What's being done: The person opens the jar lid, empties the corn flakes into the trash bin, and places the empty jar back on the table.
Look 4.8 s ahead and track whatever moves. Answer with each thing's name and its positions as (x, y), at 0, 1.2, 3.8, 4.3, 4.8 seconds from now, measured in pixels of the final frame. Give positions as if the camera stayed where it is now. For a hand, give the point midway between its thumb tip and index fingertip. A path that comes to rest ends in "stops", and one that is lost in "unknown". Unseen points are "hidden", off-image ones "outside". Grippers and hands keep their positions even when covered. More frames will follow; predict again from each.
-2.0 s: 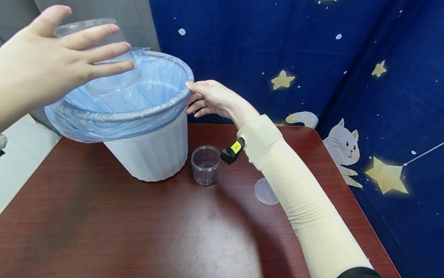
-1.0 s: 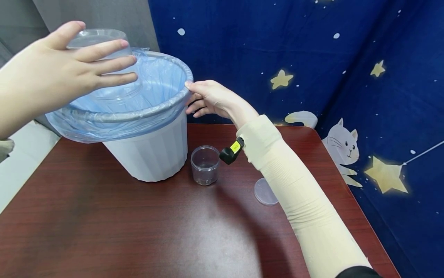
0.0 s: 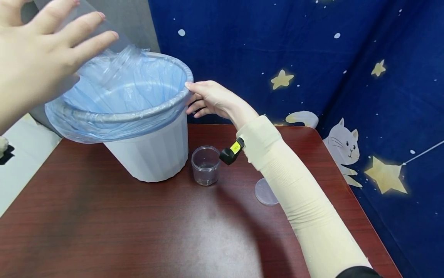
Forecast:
large clear plastic jar: (94, 42) (88, 42) hidden hidden (154, 136)
right hand: (182, 89) (182, 89) (236, 119) (253, 138) (263, 151)

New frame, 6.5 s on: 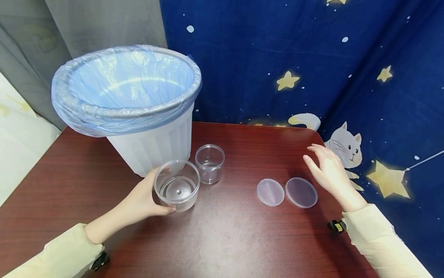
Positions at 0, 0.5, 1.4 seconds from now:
right hand: (303, 152) (310, 151) (313, 150)

